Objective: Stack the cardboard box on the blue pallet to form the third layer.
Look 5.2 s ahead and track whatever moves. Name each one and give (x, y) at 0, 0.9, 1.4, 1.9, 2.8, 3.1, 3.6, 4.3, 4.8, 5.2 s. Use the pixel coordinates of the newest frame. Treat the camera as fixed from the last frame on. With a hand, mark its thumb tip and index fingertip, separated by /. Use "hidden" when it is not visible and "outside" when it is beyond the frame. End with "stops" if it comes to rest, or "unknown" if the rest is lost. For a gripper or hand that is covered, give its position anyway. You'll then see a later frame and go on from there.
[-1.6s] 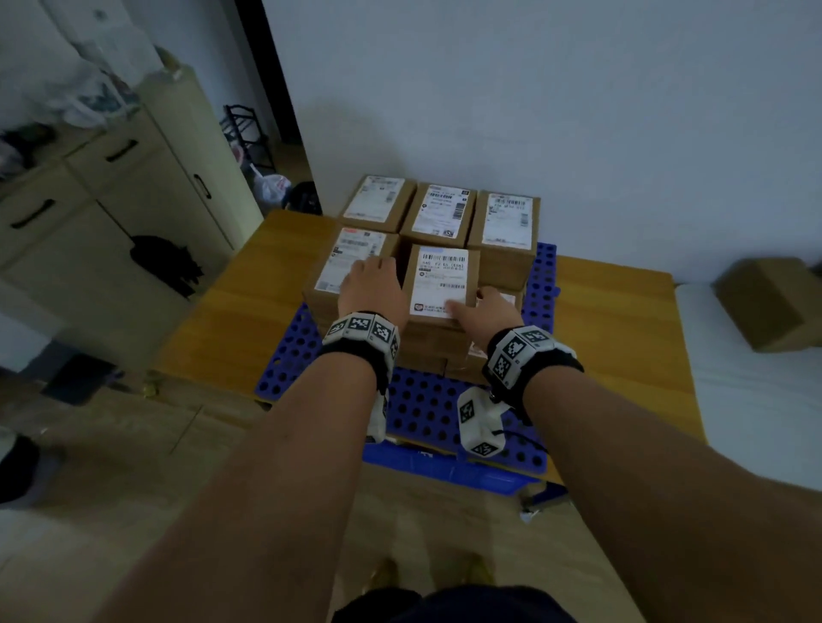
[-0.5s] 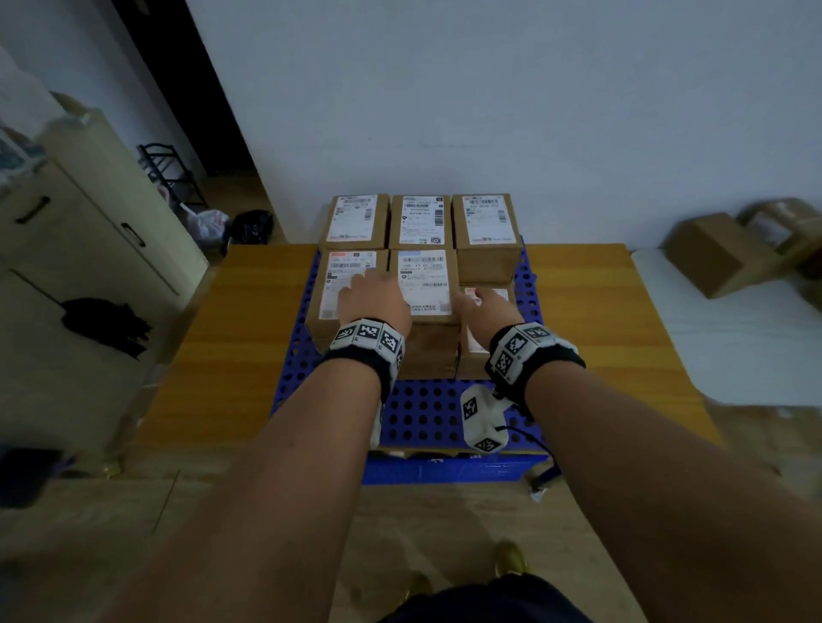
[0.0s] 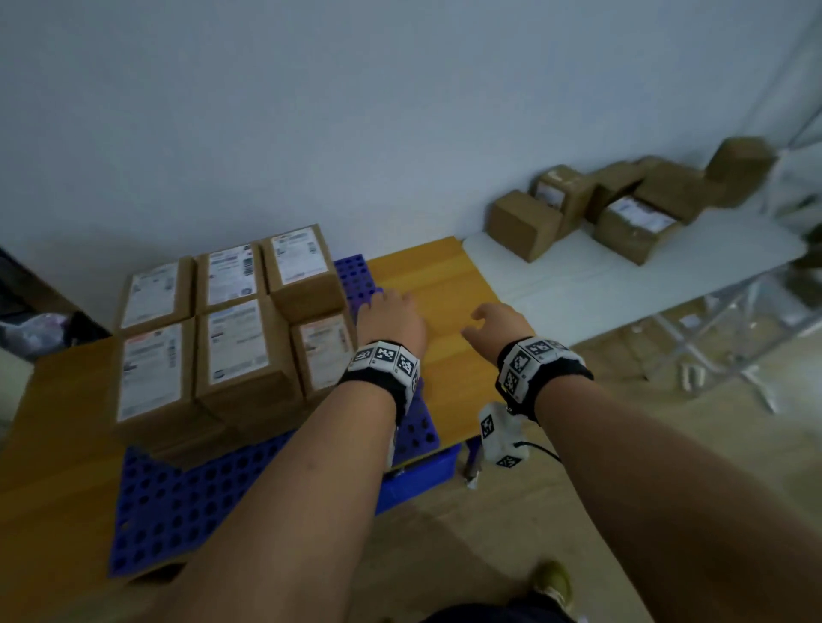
taped cardboard box with blue-marked label: (672, 190) (672, 190) (672, 190) (670, 190) (665, 165) (621, 180) (524, 270) (362, 315) (340, 336) (339, 339)
left hand: (416, 311)/(406, 298) (676, 232)/(661, 227) (696, 185)/(677, 181) (695, 183)/(666, 180) (694, 147)/(674, 161) (649, 169)/(634, 183) (556, 272)/(527, 282) (367, 331)/(339, 332) (321, 340)/(314, 334) (289, 352)/(282, 346)
right hand: (466, 327)/(477, 313) (728, 244)/(732, 230) (749, 188)/(755, 189) (712, 176)/(707, 190) (703, 146)/(695, 156) (669, 167)/(663, 168) (583, 263)/(570, 259) (394, 301)/(397, 290) (357, 323)/(367, 309) (359, 326)/(375, 328)

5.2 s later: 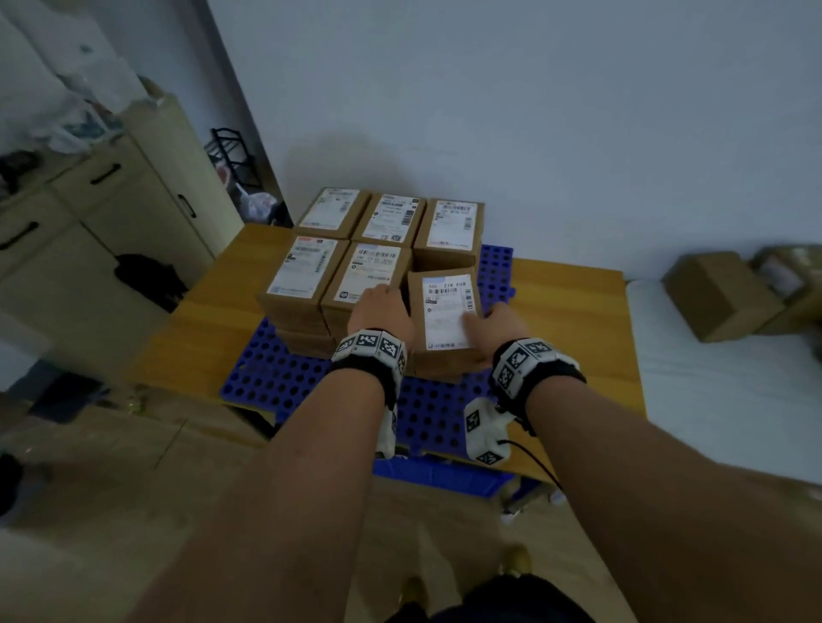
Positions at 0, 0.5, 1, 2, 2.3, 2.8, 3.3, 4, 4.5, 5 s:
taped cardboard box with blue-marked label: (444, 316) (437, 303) (441, 298) (441, 297) (440, 313) stops
left hand: (396, 305)/(394, 298) (386, 294)/(385, 305) (409, 304)/(399, 290) (404, 324)/(411, 298) (429, 303)/(438, 277) (643, 340)/(652, 307) outside outside outside outside
right hand: (466, 314)/(481, 322) (454, 302)/(462, 321) (435, 312)/(460, 280) (431, 330)/(461, 280) (471, 342)/(491, 293) (725, 370)/(737, 344) outside outside outside outside

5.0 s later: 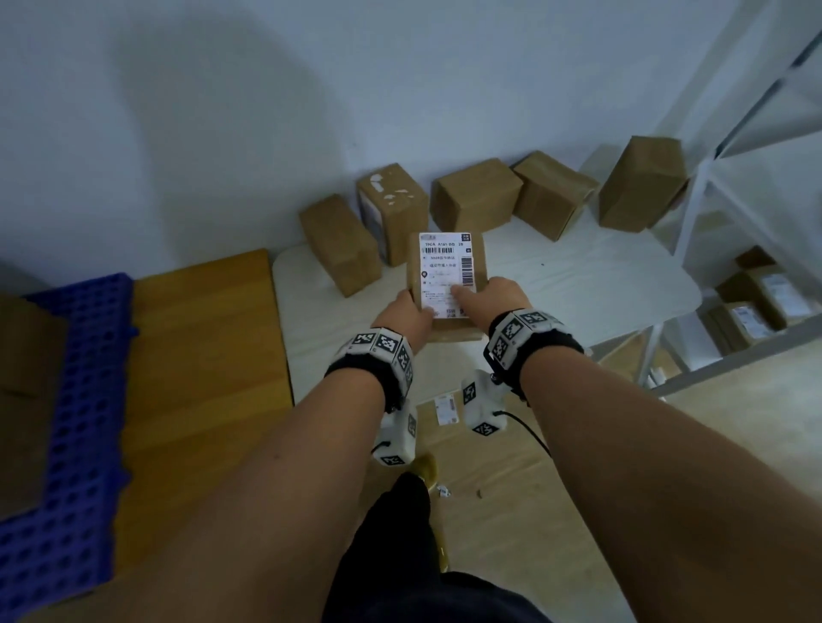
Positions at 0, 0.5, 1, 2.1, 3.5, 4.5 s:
cardboard box with black barcode label: (447, 280) (294, 259) outside outside outside outside
left hand: (428, 306)/(417, 299) (234, 336)/(224, 307) outside outside outside outside
right hand: (456, 285)/(475, 304) (271, 306)/(317, 288) outside outside outside outside

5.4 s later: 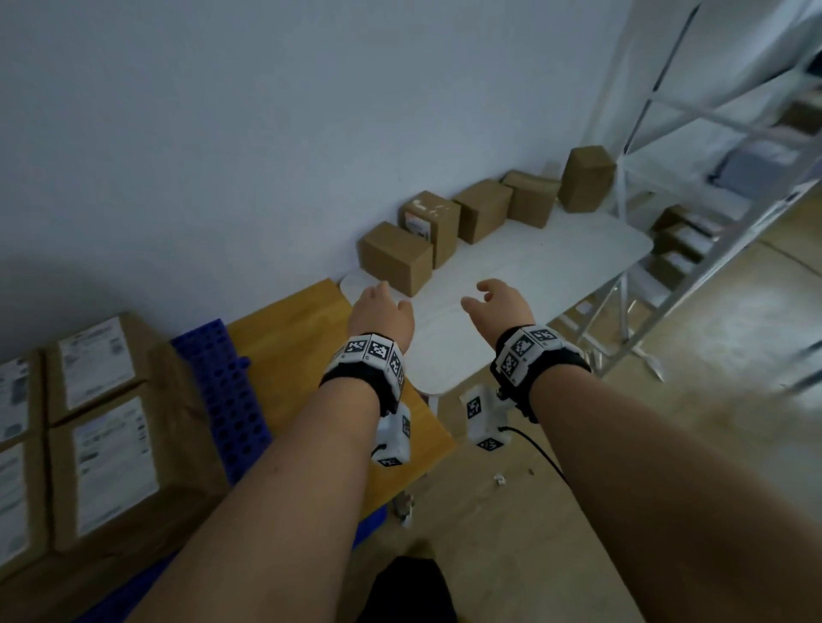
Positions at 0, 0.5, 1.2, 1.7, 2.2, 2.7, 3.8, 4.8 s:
cardboard box with red-marked label: (396, 257) (396, 257) (390, 258) (387, 282) (382, 273) (296, 250) outside outside
left hand: (399, 298)/(378, 286) (412, 265)/(397, 258) (398, 257)/(391, 260) (390, 283)/(393, 305) (382, 283)/(388, 295) (286, 271)/(279, 281) outside outside
right hand: (465, 297)/(478, 283) (461, 261)/(469, 254) (430, 239)/(427, 250) (411, 278)/(416, 273) (396, 255)/(407, 265) (313, 238)/(330, 248) outside/(23, 369) outside

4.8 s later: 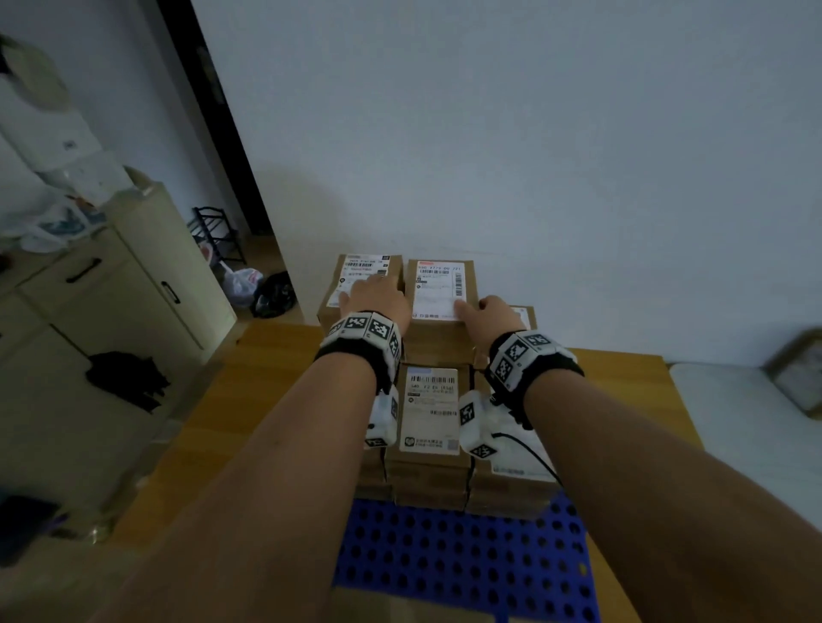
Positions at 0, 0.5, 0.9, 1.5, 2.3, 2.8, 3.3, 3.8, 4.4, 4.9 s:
cardboard box with torn label scraps: (799, 372) (799, 372) (799, 372) (799, 372) (799, 372) (799, 372) (800, 371) (772, 376) (746, 409) (744, 409)
left hand: (394, 291)/(390, 286) (386, 295)/(392, 303) (384, 296)/(393, 302) (454, 289)/(459, 269) outside outside outside outside/(798, 353) (811, 406)/(792, 406) (819, 413)/(798, 420)
right hand: (456, 297)/(472, 311) (456, 297)/(468, 320) (456, 298)/(466, 322) (530, 323)/(542, 347) outside outside outside outside outside outside

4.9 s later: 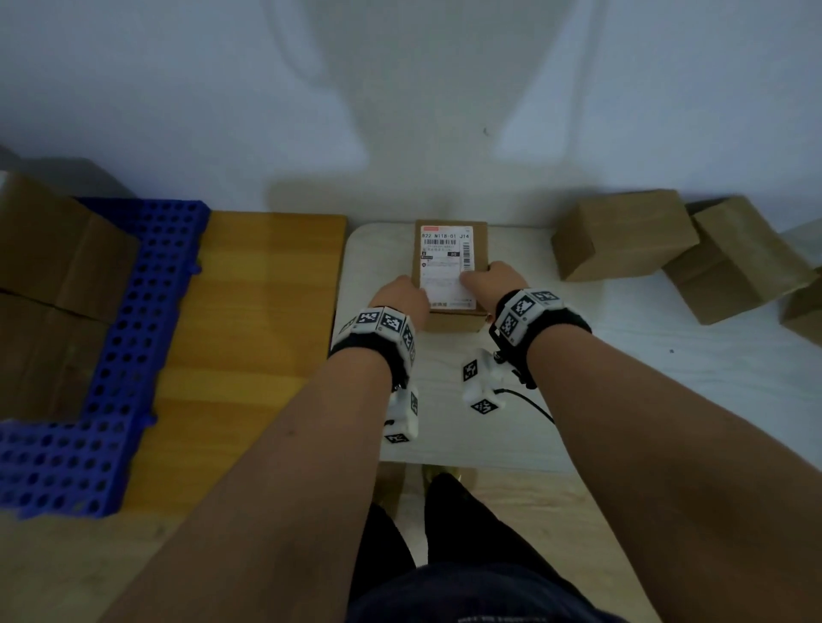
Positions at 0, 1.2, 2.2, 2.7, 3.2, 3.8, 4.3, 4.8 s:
cardboard box with torn label scraps: (451, 271) outside outside outside outside outside outside outside
left hand: (412, 288)/(407, 295) outside outside outside outside outside outside outside
right hand: (463, 275)/(468, 283) outside outside outside outside outside outside outside

